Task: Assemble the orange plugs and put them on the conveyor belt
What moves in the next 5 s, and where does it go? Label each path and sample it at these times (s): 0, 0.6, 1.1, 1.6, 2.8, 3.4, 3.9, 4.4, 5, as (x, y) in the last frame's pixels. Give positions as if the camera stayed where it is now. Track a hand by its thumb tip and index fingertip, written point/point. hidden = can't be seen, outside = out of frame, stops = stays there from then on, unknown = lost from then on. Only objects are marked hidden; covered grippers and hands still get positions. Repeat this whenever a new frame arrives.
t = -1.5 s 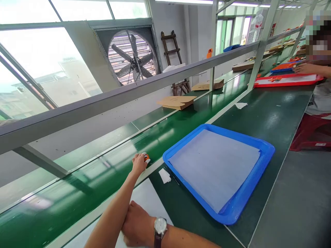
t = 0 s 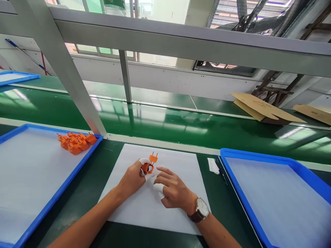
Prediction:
orange plug: (149, 165) (151, 170) (149, 168) (155, 170) (152, 170) (155, 173) (155, 172) (154, 168) (156, 171)
left hand: (150, 171)/(149, 163) (146, 175)/(152, 168) (149, 173)/(151, 166) (156, 181)/(157, 169) (152, 171)/(152, 167) (150, 175)/(155, 168) (152, 175)/(157, 171) (155, 173)/(154, 164) (151, 174)/(157, 168)
right hand: (164, 190)/(160, 196) (159, 196)/(163, 205) (159, 197)/(156, 203) (168, 169)/(166, 161) (157, 173)/(158, 169) (159, 175)/(156, 169) (157, 173)/(156, 170) (172, 160)/(163, 163) (161, 174)/(157, 169)

